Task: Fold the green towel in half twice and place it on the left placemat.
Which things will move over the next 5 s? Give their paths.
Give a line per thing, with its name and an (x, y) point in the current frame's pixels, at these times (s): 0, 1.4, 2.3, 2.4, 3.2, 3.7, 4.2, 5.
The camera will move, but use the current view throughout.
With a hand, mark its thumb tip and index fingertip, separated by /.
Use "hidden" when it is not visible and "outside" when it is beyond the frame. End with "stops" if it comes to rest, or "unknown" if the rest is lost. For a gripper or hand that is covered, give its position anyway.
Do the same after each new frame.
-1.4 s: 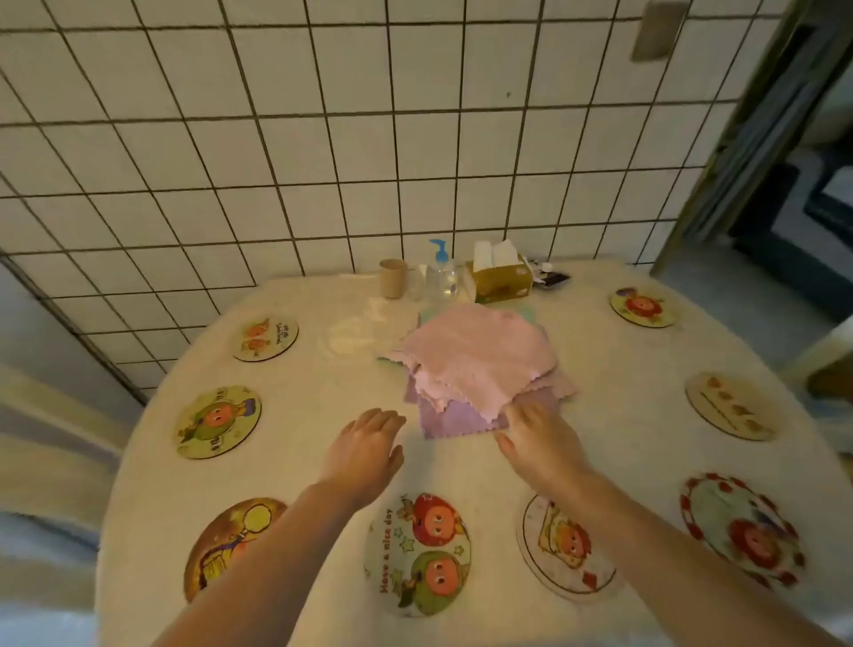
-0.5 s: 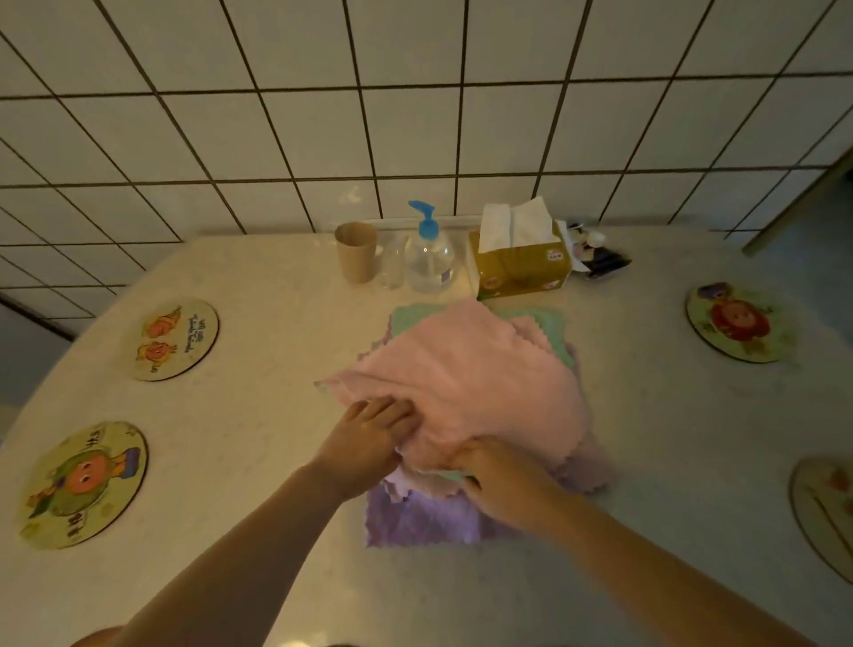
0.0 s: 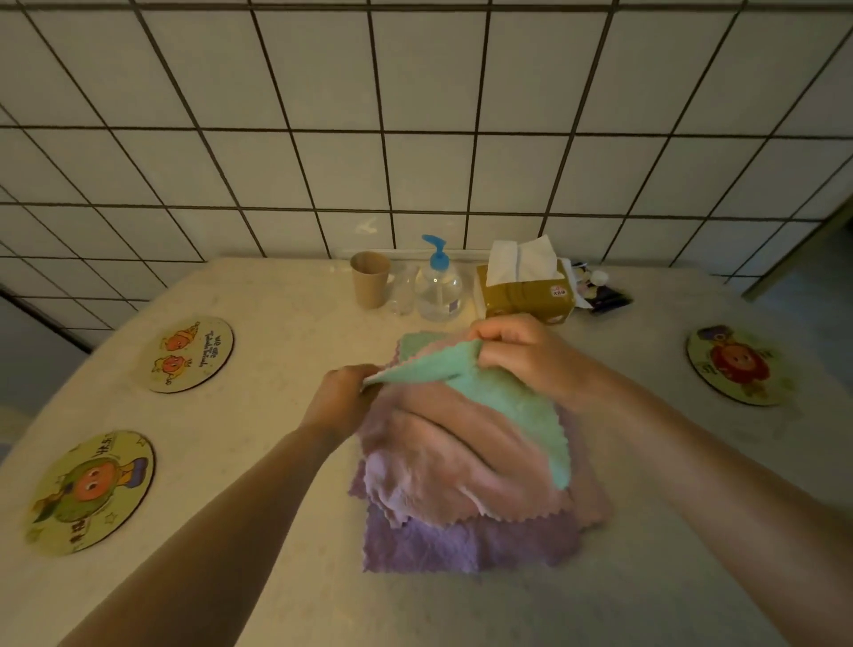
green and pink towel: (486, 384) outside outside outside outside outside outside outside
left hand: (377, 384)/(386, 382) outside outside outside outside outside outside outside
right hand: (474, 358)/(483, 374) outside (311, 593)/(323, 583) (311, 586)/(323, 585) outside outside outside outside

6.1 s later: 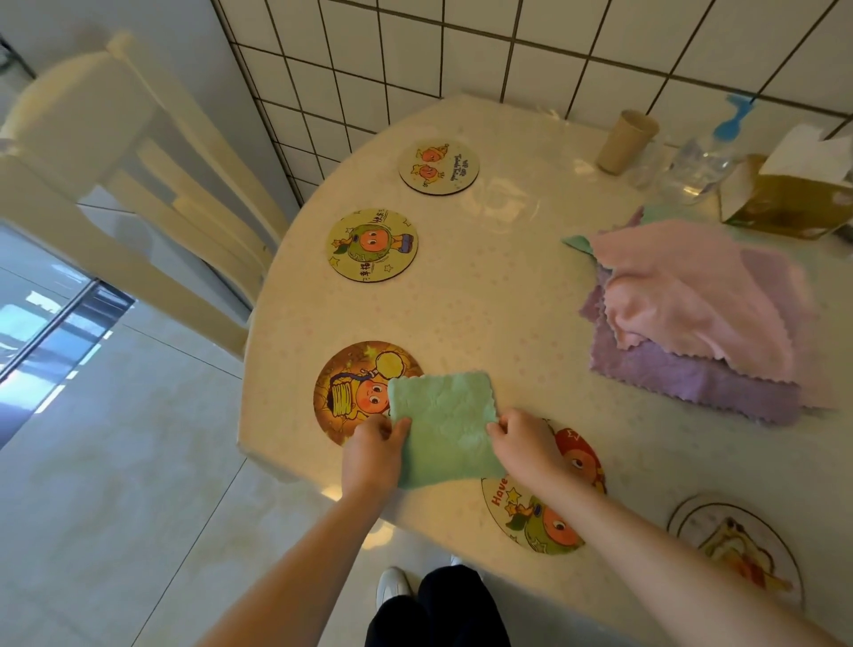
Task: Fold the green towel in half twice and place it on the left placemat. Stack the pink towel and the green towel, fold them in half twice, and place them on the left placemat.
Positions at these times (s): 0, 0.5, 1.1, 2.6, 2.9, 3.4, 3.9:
green and pink towel: (446, 427) (446, 429) (448, 316) (440, 155) (435, 162) stops
green and pink towel: (686, 295) (686, 295) (686, 295) (686, 295) (686, 295) (686, 295) (682, 270)
left hand: (402, 415)/(399, 440) (424, 441)/(410, 441) (421, 302)/(427, 298) (442, 174)/(440, 157) (524, 234)/(529, 218) (659, 374)/(671, 336) (666, 290)/(652, 289)
right hand: (492, 421)/(497, 436) (468, 423)/(501, 401) (489, 299)/(487, 292) (510, 203)/(515, 198) (596, 255)/(595, 239) (711, 383)/(722, 363) (741, 316)/(743, 307)

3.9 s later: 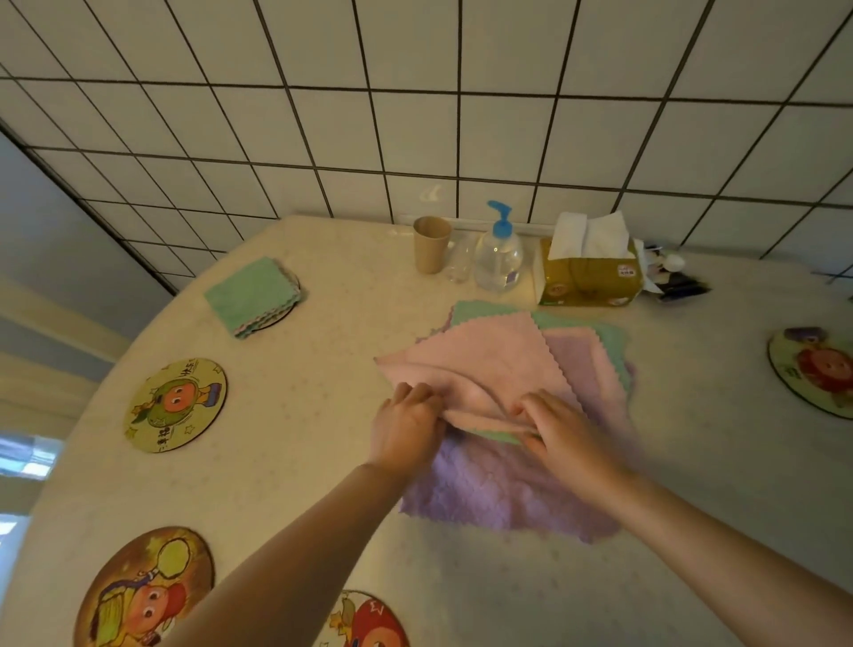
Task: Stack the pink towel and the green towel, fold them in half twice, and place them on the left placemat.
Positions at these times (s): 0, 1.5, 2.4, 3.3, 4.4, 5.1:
green and pink towel: (486, 374) (273, 620) (294, 581) (284, 587) outside outside
left hand: (440, 420)/(442, 412) (143, 633)/outside (196, 547)/(181, 537) outside/(209, 645) outside outside
right hand: (520, 434)/(520, 423) (366, 628)/(377, 641) (394, 542)/(402, 561) outside outside outside

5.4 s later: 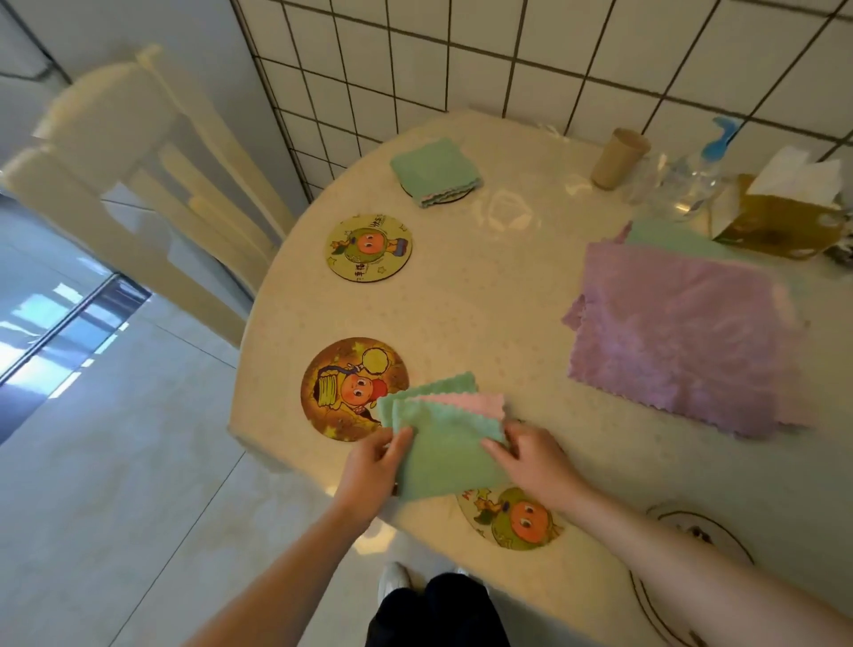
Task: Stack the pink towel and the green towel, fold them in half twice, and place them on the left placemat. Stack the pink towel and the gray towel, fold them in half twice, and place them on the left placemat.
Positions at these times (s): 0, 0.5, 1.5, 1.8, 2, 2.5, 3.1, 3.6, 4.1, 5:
green and pink towel: (446, 440) (440, 434) (438, 421) (411, 373) (393, 310) (365, 245) stops
gray and purplish-pink towel: (677, 336) (677, 336) (677, 336) (677, 336) (677, 336) (677, 336) (677, 336) (677, 336) (677, 336) (679, 248)
left hand: (412, 429)/(414, 454) (393, 422)/(387, 437) (428, 432)/(430, 414) (384, 366)/(398, 355) (358, 296)/(362, 294) (330, 222)/(323, 214) (335, 223)/(335, 210) (504, 332)/(511, 315) (619, 388)/(619, 383) (635, 214)/(634, 215)
right hand: (482, 440)/(487, 446) (469, 400)/(485, 426) (453, 410)/(475, 373) (445, 340)/(440, 329) (432, 285)/(429, 276) (400, 247)/(403, 236) (439, 262)/(436, 256) (593, 342)/(586, 333) (701, 435)/(707, 414) (803, 263)/(774, 256)

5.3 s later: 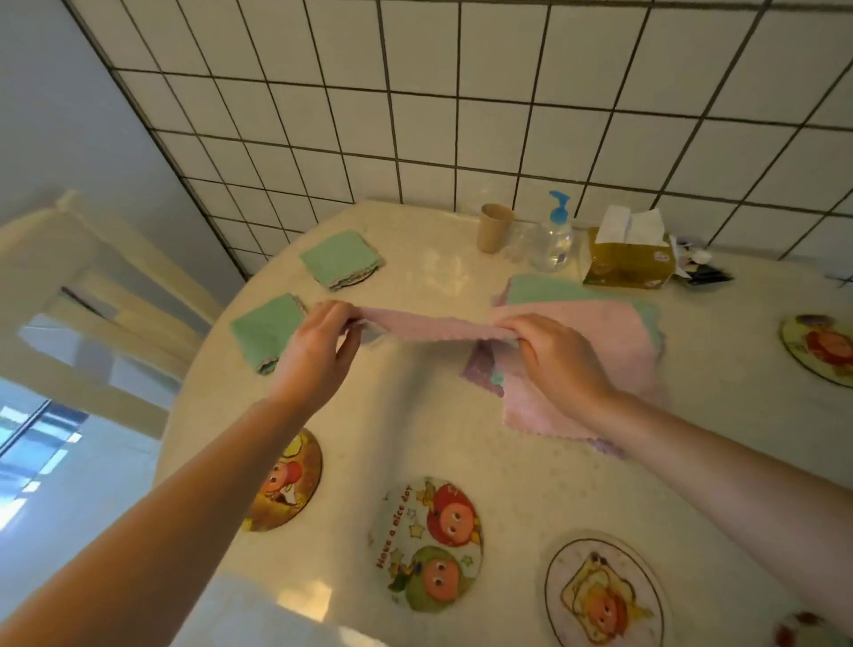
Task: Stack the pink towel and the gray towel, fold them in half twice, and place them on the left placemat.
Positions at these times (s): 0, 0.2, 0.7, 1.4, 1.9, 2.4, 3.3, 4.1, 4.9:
gray and purplish-pink towel: (431, 327) (392, 407) (383, 500) (392, 488) (394, 479) (387, 475) (387, 475) (414, 534) (375, 508)
left hand: (354, 327)/(359, 319) (306, 463)/(311, 456) (278, 590)/(274, 589) (315, 439)/(311, 452) (319, 428)/(313, 436) (363, 530)/(373, 495) (325, 575)/(333, 530) (427, 612)/(441, 565) (342, 510)/(354, 525)
right hand: (515, 337)/(496, 327) (474, 448)/(449, 436) (454, 578)/(448, 583) (476, 449)/(473, 452) (478, 438)/(481, 455) (457, 500)/(448, 467) (484, 563)/(437, 527) (521, 548)/(455, 537) (409, 492)/(426, 510)

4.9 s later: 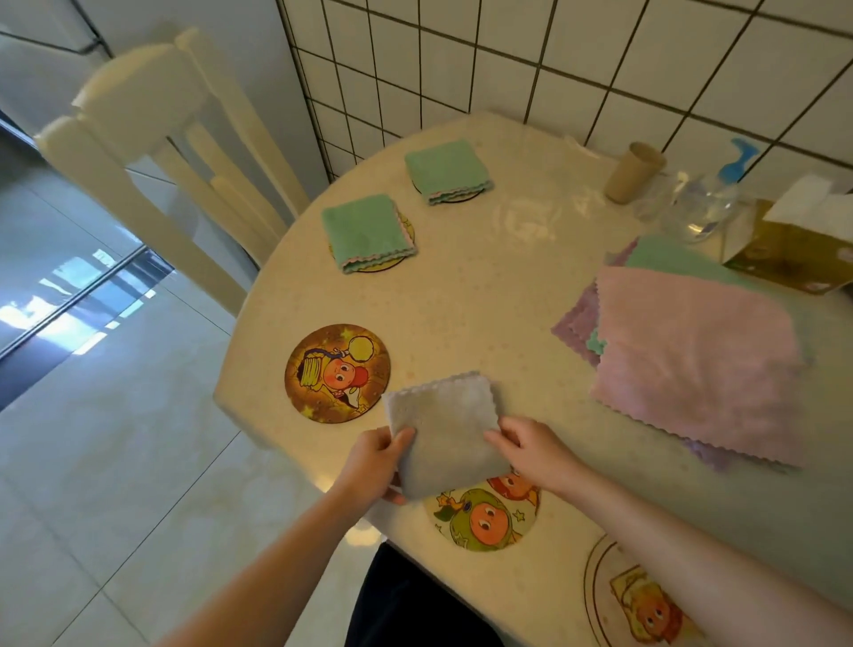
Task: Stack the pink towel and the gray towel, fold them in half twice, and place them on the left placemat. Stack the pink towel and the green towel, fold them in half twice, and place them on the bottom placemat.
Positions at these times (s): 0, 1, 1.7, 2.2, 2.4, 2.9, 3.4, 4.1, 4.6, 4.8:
gray and purplish-pink towel: (446, 435) (444, 427) (418, 409) (341, 370) (342, 370) (349, 370) (336, 368) stops
pink towel with green back: (700, 360) (700, 360) (700, 360) (700, 360) (700, 360) (700, 360) (700, 360) (700, 360) (688, 321) (692, 301)
left hand: (412, 427)/(420, 444) (409, 440)/(393, 423) (381, 405)/(376, 405) (299, 361)/(291, 360) (302, 362)/(283, 332) (310, 354)/(308, 328) (509, 388)/(518, 361) (675, 416)/(669, 405) (635, 337)/(645, 332) (633, 287)/(649, 276)
right hand: (483, 430)/(497, 454) (478, 404)/(493, 382) (442, 374)/(445, 374) (366, 331)/(368, 332) (369, 333)/(377, 331) (401, 332)/(407, 329) (606, 380)/(599, 371) (755, 441)/(756, 432) (800, 385)/(787, 370) (814, 350)/(802, 334)

